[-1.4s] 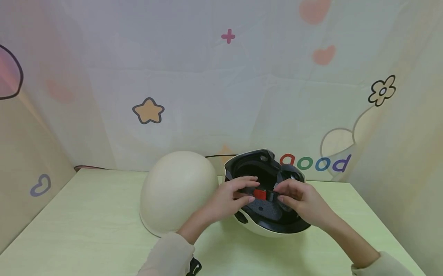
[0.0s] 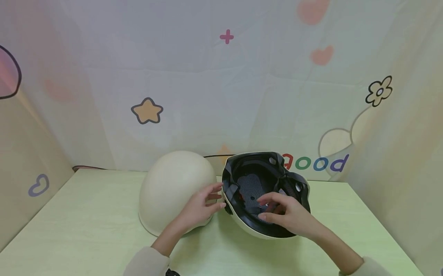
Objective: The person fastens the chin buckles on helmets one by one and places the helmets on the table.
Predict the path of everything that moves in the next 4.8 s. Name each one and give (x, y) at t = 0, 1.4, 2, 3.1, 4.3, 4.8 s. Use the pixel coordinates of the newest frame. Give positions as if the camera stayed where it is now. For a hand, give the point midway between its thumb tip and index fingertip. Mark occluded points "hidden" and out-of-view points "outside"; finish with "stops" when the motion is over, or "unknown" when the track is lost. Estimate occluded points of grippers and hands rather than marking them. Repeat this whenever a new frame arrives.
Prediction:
left hand: (227, 189) (229, 191) (229, 188) (235, 194) stops
right hand: (258, 205) (268, 205) (280, 185) (287, 182) (294, 182) (299, 179)

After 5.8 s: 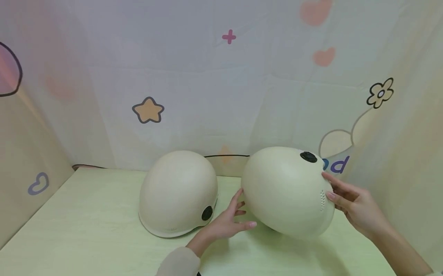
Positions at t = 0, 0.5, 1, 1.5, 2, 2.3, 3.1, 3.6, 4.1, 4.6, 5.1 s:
cream helmet with black lining: (287, 191) (283, 194) (277, 193) (277, 195) (279, 198) (278, 199) (272, 202) stops
left hand: (248, 198) (244, 196) (240, 189) (240, 187) (242, 188) (243, 190) (246, 195) (247, 193) (247, 193) (240, 197) (215, 194)
right hand: (320, 180) (316, 182) (311, 184) (311, 189) (311, 195) (308, 200) (301, 209) (300, 208) (301, 206) (302, 199) (302, 194)

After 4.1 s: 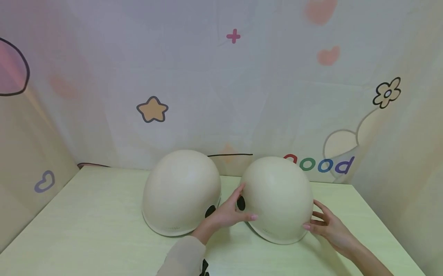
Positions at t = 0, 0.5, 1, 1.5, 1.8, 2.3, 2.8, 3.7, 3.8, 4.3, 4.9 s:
left hand: (250, 193) (243, 197) (219, 193) (180, 183) (162, 182) (158, 189) (159, 192) (160, 192) stops
right hand: (305, 206) (306, 200) (306, 194) (287, 192) (275, 191) (254, 193) (231, 201) (221, 205) stops

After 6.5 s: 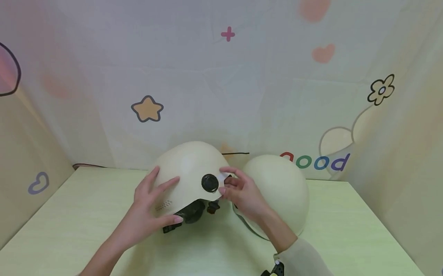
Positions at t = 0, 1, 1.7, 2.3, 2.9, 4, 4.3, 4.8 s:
cream helmet with black lining: (190, 182) (192, 180) (193, 179) (192, 178) (188, 176) (176, 181) (173, 182) (170, 185)
left hand: (186, 194) (190, 183) (200, 177) (199, 172) (187, 166) (148, 174) (141, 179) (138, 181)
right hand: (222, 177) (224, 170) (223, 171) (221, 165) (228, 173) (231, 193) (226, 193) (219, 186)

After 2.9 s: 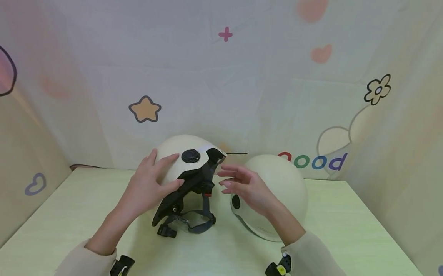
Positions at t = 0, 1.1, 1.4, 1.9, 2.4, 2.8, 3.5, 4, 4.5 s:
cream helmet with black lining: (186, 176) (174, 181) (171, 182) (168, 185) (170, 191) (169, 190) (159, 188) stops
left hand: (184, 166) (146, 175) (139, 180) (136, 182) (137, 185) (140, 180) (129, 180) stops
right hand: (226, 173) (229, 193) (224, 193) (217, 186) (222, 189) (223, 192) (219, 208) (221, 220) (225, 224)

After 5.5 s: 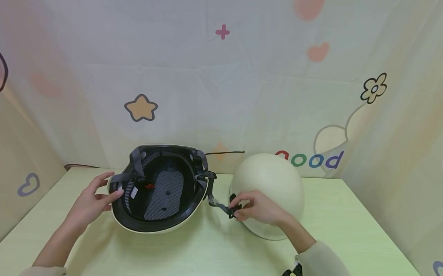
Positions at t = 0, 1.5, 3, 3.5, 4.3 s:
cream helmet with black lining: (159, 189) (174, 191) (179, 195) stops
left hand: (128, 179) (143, 182) (149, 188) (150, 188) (156, 189)
right hand: (234, 207) (233, 194) (223, 192) (223, 188) (221, 191)

